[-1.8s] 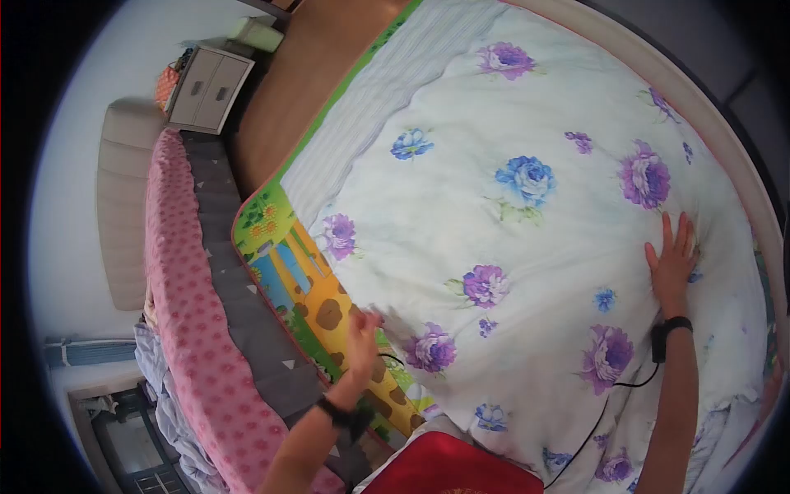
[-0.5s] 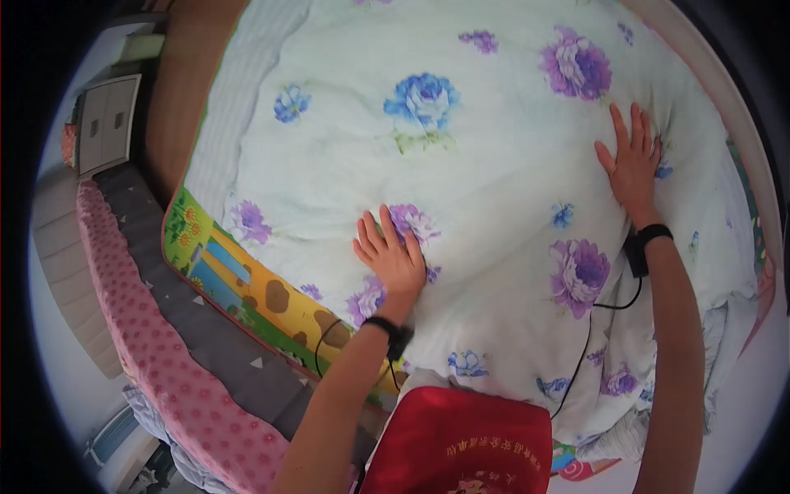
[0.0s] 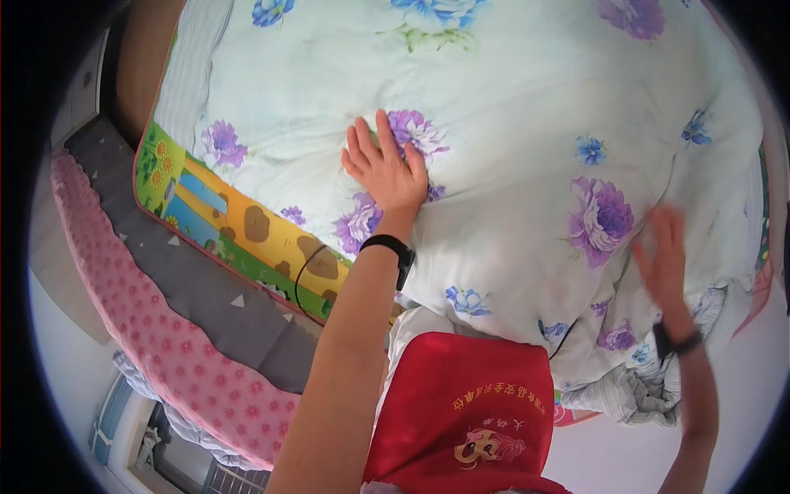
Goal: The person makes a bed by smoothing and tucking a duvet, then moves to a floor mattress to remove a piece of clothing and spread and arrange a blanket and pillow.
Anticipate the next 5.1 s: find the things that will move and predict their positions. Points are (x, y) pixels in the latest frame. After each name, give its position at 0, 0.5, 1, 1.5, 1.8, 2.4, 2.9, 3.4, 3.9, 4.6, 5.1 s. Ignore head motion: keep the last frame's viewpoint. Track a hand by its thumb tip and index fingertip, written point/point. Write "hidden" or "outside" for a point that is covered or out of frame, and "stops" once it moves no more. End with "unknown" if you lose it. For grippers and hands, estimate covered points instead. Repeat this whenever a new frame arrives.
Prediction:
right hand: (641, 241)/(652, 208) (568, 347)/(606, 323) (570, 342)/(603, 327) (573, 340)/(605, 325) (570, 347)/(594, 343) (467, 430)/(466, 422) (488, 433)/(491, 428) (489, 423)/(494, 420) (491, 396)/(487, 391) (493, 402)/(496, 394) (485, 386)/(486, 385)

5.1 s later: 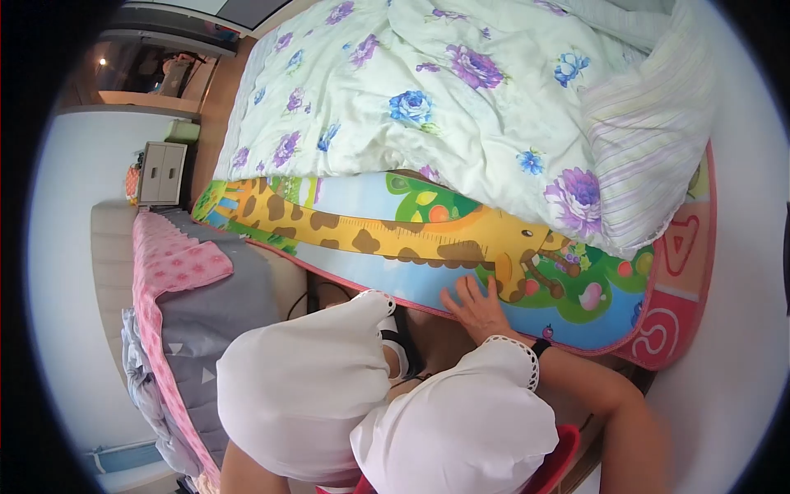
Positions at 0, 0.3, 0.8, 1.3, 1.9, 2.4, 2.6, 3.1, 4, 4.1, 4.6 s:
pale floral duvet with striped border: (413, 62) (413, 62) (413, 62) (413, 62) (404, 57) (387, 60) (385, 60) (393, 61) (415, 34) (426, 46) (417, 35)
left hand: (371, 313)/(377, 301) (347, 335)/(354, 322) (373, 289)/(391, 280) (327, 116)/(331, 114) (363, 150)/(357, 124) (360, 138)/(361, 136) (363, 141)/(360, 135) (416, 107)/(402, 81) (429, 84)/(419, 58) stops
right hand: (462, 311)/(449, 293) (456, 301)/(450, 289) (461, 319)/(448, 298) (605, 163)/(605, 157) (493, 208)/(463, 159) (528, 166)/(498, 146) (537, 198)/(508, 179) (542, 210)/(517, 190) outside outside outside

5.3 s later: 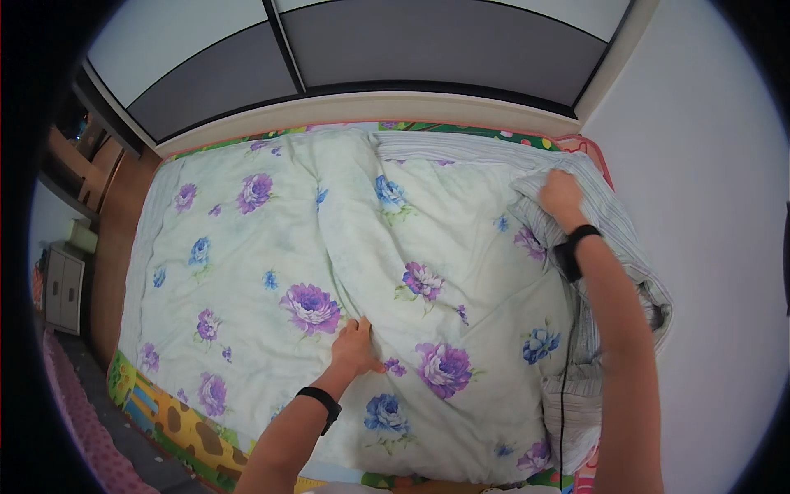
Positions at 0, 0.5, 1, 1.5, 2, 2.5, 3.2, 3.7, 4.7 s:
pale floral duvet with striped border: (364, 303) (356, 292) (356, 288) (353, 293) (321, 293) (321, 293) (321, 293) (348, 302) (384, 330)
left hand: (382, 370)/(365, 327) (379, 367)/(365, 325) (381, 365)/(365, 323) (381, 362)/(368, 320) (379, 364)/(366, 319) (381, 370)/(363, 319) (214, 401)/(222, 412) (236, 412)/(229, 398) (520, 412)/(514, 393)
right hand: (550, 187)/(552, 180) (483, 196)/(479, 144) (494, 192)/(499, 176) (514, 153)/(522, 136) (384, 309)/(357, 275) (488, 322)/(496, 284) (473, 488)/(453, 473) (482, 466)/(467, 458) (591, 445)/(602, 437)

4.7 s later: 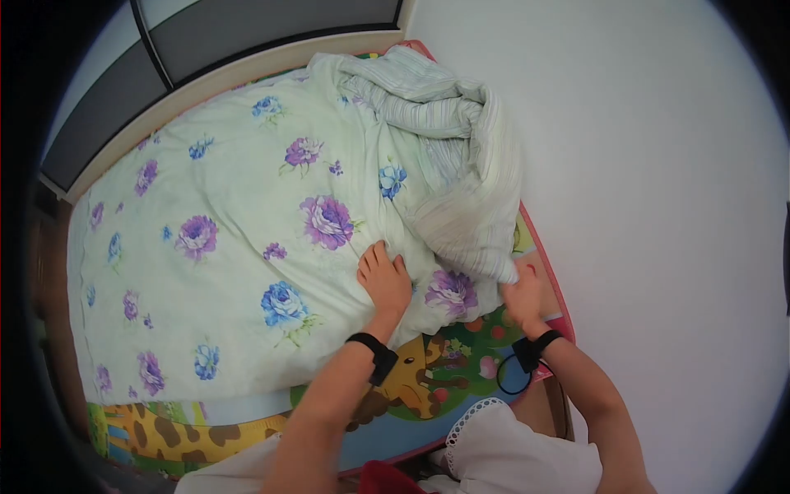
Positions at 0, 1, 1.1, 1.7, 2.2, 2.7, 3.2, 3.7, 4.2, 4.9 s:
pale floral duvet with striped border: (253, 228) (241, 230) (243, 229) (247, 233) (226, 244) (225, 242) (234, 230) (242, 217) (241, 196) (245, 206)
left hand: (401, 260)/(383, 241) (458, 303)/(464, 260) (456, 307)/(463, 264) (458, 311)/(471, 272) (476, 285)/(476, 257) (487, 289)/(492, 270) (428, 266)/(438, 254) (302, 187)/(291, 169) (294, 180)/(284, 163) (294, 180)/(283, 162)
right hand: (503, 276)/(513, 265) (410, 239)/(409, 215) (419, 242)/(419, 222) (501, 230)/(509, 191) (594, 177)/(587, 143) (504, 265)/(498, 221) (481, 297)/(472, 266) (375, 151)/(380, 145) (392, 77)/(406, 64) (409, 100)/(424, 86)

